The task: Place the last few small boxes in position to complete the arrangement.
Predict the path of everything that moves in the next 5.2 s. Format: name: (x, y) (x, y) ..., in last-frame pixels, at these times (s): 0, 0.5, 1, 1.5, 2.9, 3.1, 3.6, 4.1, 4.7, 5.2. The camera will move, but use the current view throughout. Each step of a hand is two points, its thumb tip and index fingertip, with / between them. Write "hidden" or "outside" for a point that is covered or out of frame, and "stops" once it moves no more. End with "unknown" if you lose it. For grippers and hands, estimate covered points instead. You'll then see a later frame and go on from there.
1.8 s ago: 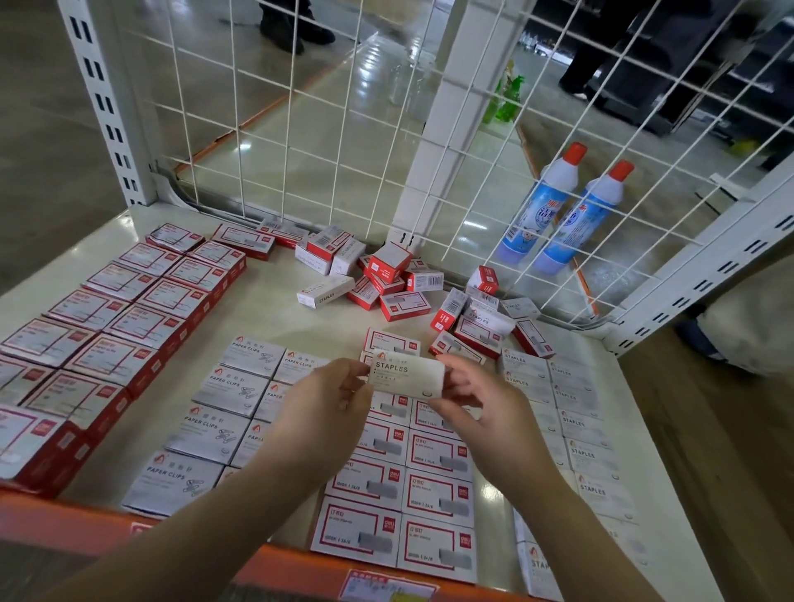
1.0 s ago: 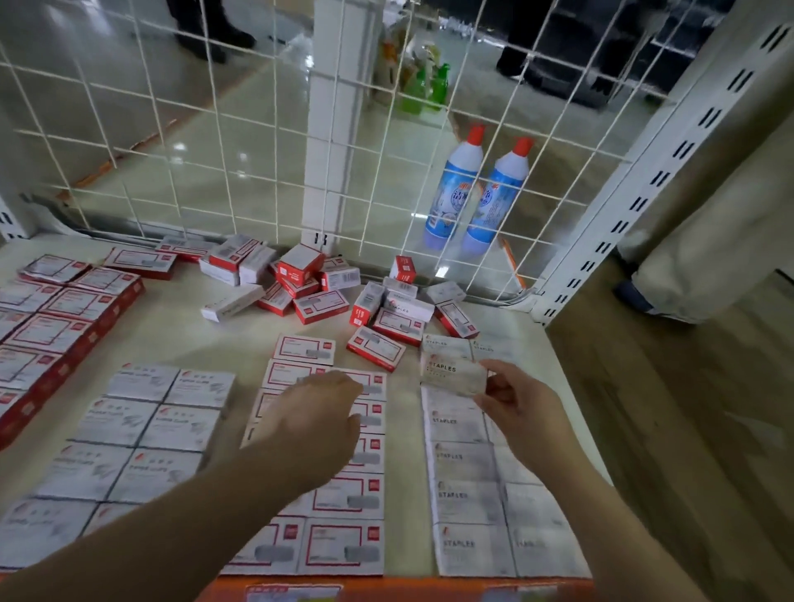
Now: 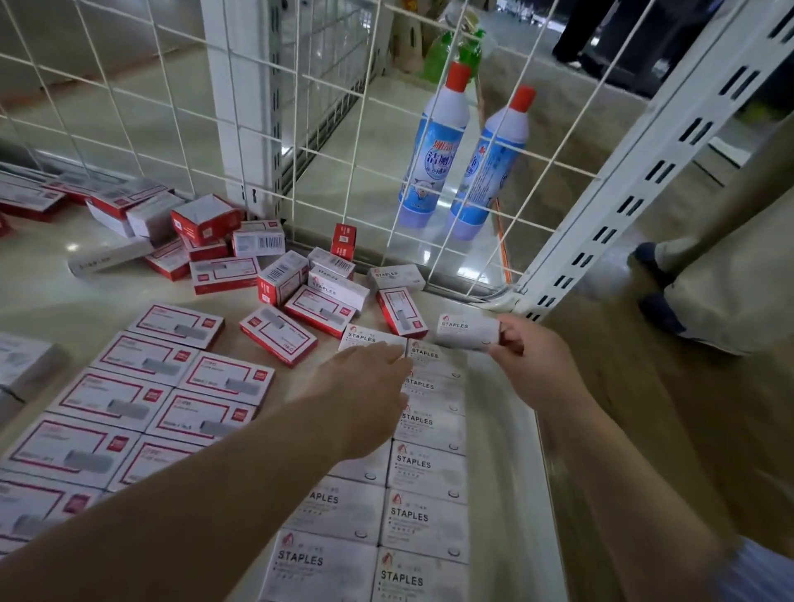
white staples box: (466, 331) (427, 319) (439, 329) (433, 329) (431, 328) (422, 325) stops
white staples box: (397, 278) (397, 278) (397, 278) (397, 278) (397, 278) (397, 278) (397, 278) (393, 274) (397, 276) (424, 273)
left hand: (419, 378)/(425, 334) (418, 374)/(426, 342) (420, 363)/(426, 344) (422, 361)/(429, 341) (416, 366)/(424, 340) (390, 360)/(397, 336) (377, 359)/(385, 329) (389, 348)/(388, 342) (388, 349)/(383, 343) (357, 325)/(365, 314)
right hand: (488, 344)/(475, 324) (448, 327)/(439, 307) (457, 333)/(458, 340) (434, 341)/(445, 340) (448, 332)/(431, 327) (454, 323)/(451, 300) (426, 302)/(425, 282) (414, 282)/(409, 253) (411, 287)/(412, 264) (437, 287)/(442, 259)

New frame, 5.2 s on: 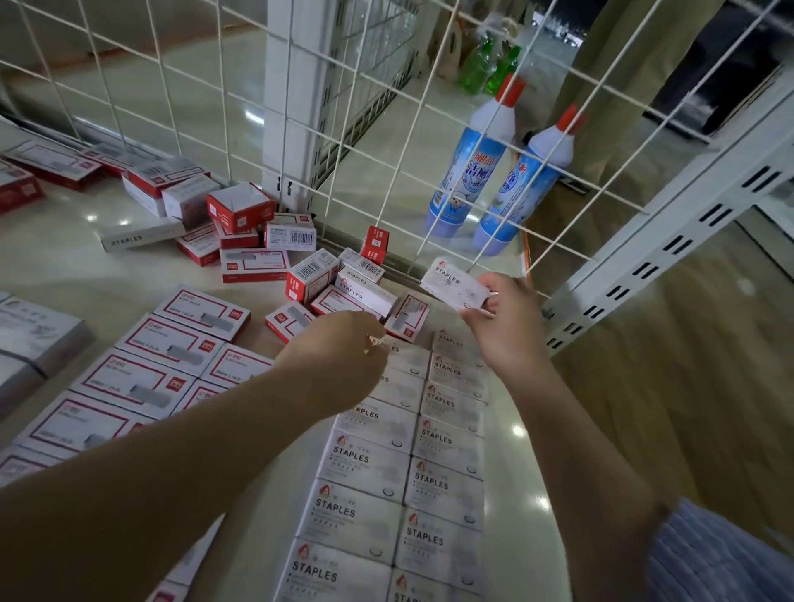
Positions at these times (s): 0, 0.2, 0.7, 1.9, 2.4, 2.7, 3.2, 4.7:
white staples box: (454, 287) (438, 316) (434, 362) (470, 352) (469, 318) (462, 324) (460, 320) hidden
left hand: (387, 335)/(392, 323) (379, 325)/(380, 304) (394, 360)/(406, 346) (413, 365)/(422, 342) (441, 371)/(458, 335) (443, 366)/(457, 347) (448, 365)/(456, 352) (383, 361)/(391, 354)
right hand: (466, 302)/(473, 274) (447, 337)/(452, 303) (449, 384)/(456, 335) (487, 374)/(486, 340) (487, 329)/(485, 302) (487, 326)/(487, 304) (457, 322)/(455, 303) (400, 320)/(420, 288)

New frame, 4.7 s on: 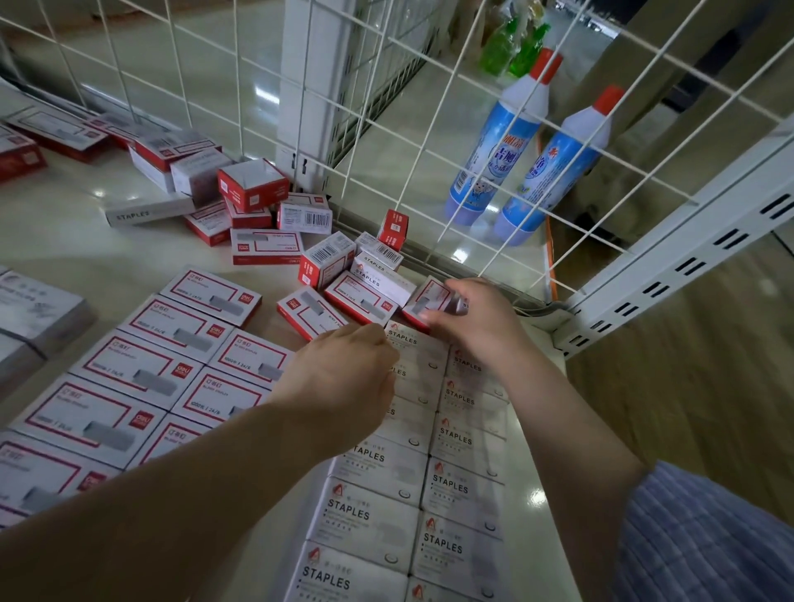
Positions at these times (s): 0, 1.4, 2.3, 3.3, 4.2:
small red and white box: (429, 303) (404, 350) (323, 377) (339, 382) (336, 371)
left hand: (401, 354)/(409, 346) (348, 329)/(363, 313) (319, 313)/(325, 342) (316, 359)/(332, 349) (317, 365)/(325, 341)
right hand: (418, 311)/(439, 278) (379, 381)/(406, 295) (331, 415)/(352, 292) (387, 364)/(379, 354) (367, 402)/(377, 337)

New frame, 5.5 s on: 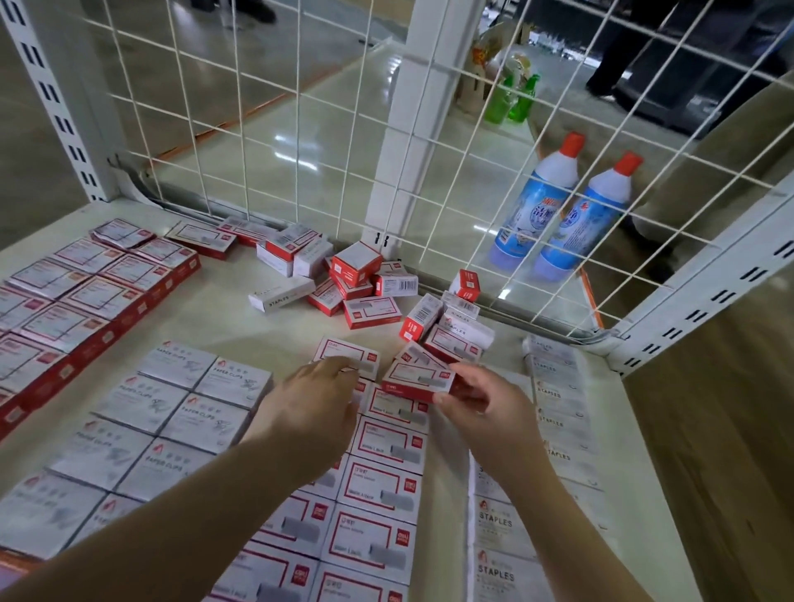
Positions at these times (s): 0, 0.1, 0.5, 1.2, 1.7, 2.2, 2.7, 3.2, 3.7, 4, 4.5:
small red and white box: (418, 380) (416, 373) (408, 345) (423, 376) (427, 362) (410, 375) (410, 376) (421, 377) stops
small red and white box: (419, 356) (419, 356) (419, 356) (419, 356) (419, 356) (419, 356) (419, 356) (419, 356) (434, 345) (433, 341) (440, 337)
left hand: (366, 383)/(375, 348) (361, 381)/(370, 351) (360, 375)/(366, 352) (359, 377)/(364, 355) (365, 378)/(371, 351) (386, 386)/(395, 363) (387, 386)/(397, 364) (409, 385)/(418, 352) (410, 389)/(418, 356) (411, 389)/(419, 357) (404, 388)/(415, 356)
right hand: (431, 393)/(430, 374) (430, 387)/(430, 366) (427, 364)/(432, 332) (438, 384)/(438, 374) (437, 374)/(438, 351) (425, 380)/(425, 354) (426, 377)/(424, 360) (458, 357)/(453, 345) (442, 352)/(450, 346) (423, 351)/(441, 362) (438, 345)/(448, 356)

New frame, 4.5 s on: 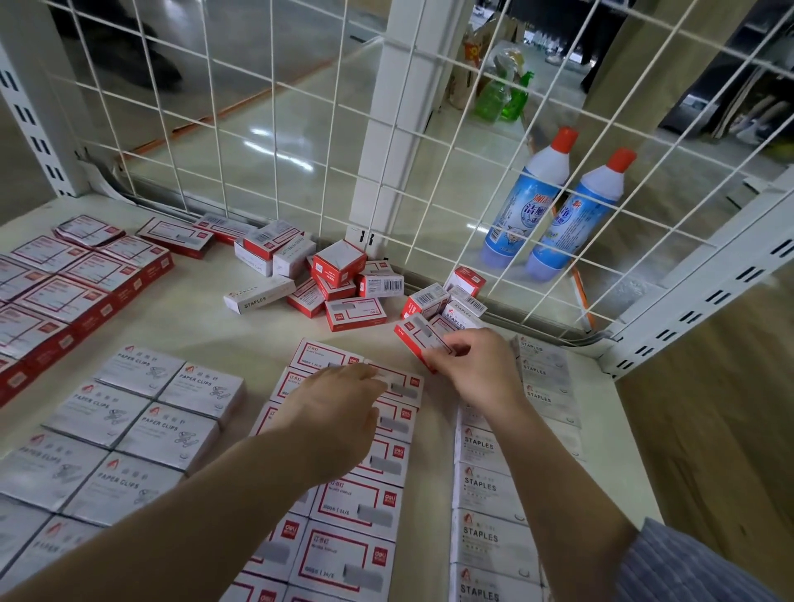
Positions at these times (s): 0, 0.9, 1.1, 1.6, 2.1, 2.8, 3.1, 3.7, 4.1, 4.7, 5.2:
small red and white box: (423, 340) (422, 401) (420, 409) (435, 450) (442, 384) (414, 398) (410, 398) (415, 383) (426, 358) (401, 343) (395, 348)
left hand: (385, 394)/(398, 360) (385, 375)/(385, 395) (379, 376)/(388, 395) (401, 390)/(411, 389) (406, 399)/(409, 390) (367, 381)/(378, 370) (366, 383)/(379, 372) (368, 379)/(374, 363) (375, 382)/(383, 339) (383, 368)/(391, 360) (384, 368)/(392, 359)
right hand: (424, 348)/(434, 359) (413, 411)/(425, 384) (422, 415)/(430, 375) (425, 400)/(409, 380) (465, 367)/(465, 337) (427, 423)/(425, 381) (427, 421)/(421, 372) (433, 405)/(423, 376) (437, 379)/(432, 357) (418, 355)/(410, 342) (401, 353)/(396, 325)

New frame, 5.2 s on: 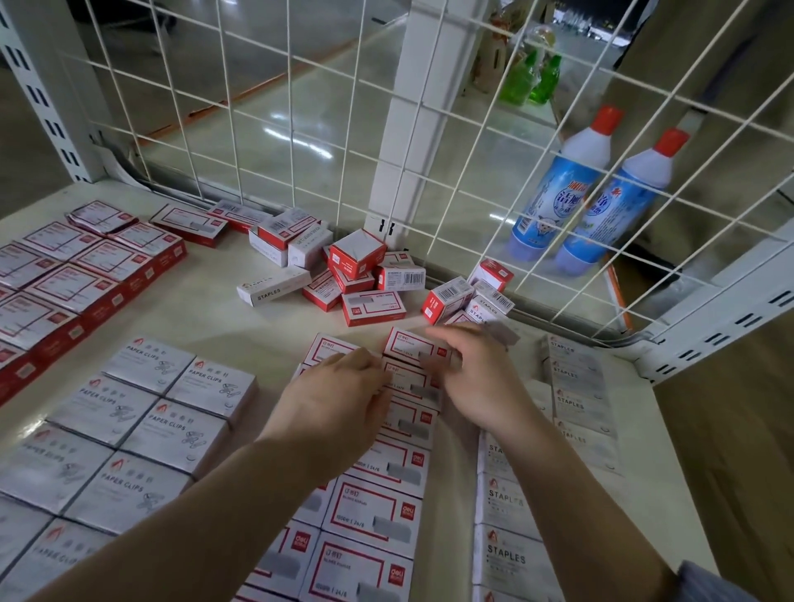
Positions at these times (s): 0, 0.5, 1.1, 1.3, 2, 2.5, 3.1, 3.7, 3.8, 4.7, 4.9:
small red and white box: (463, 321) (463, 321) (466, 333) (470, 334) (479, 331) (472, 371) (444, 389) (414, 380) (410, 370) (375, 325) (365, 326)
left hand: (403, 369)/(412, 358) (402, 373)/(413, 354) (408, 377)/(415, 345) (426, 380)/(429, 335) (434, 376)/(434, 339) (416, 375)/(418, 348) (406, 390)/(409, 362) (370, 368)/(378, 343) (354, 363)/(362, 334) (340, 339)/(346, 330) (340, 336)/(345, 324)
right hand: (422, 351)/(416, 321) (423, 350)/(420, 322) (479, 347)/(470, 340) (483, 349)/(488, 340) (486, 342)/(494, 331) (488, 401)/(502, 358) (467, 415)/(472, 363) (431, 405)/(440, 357) (414, 394)/(432, 348) (379, 324)/(384, 312) (369, 330)/(372, 311)

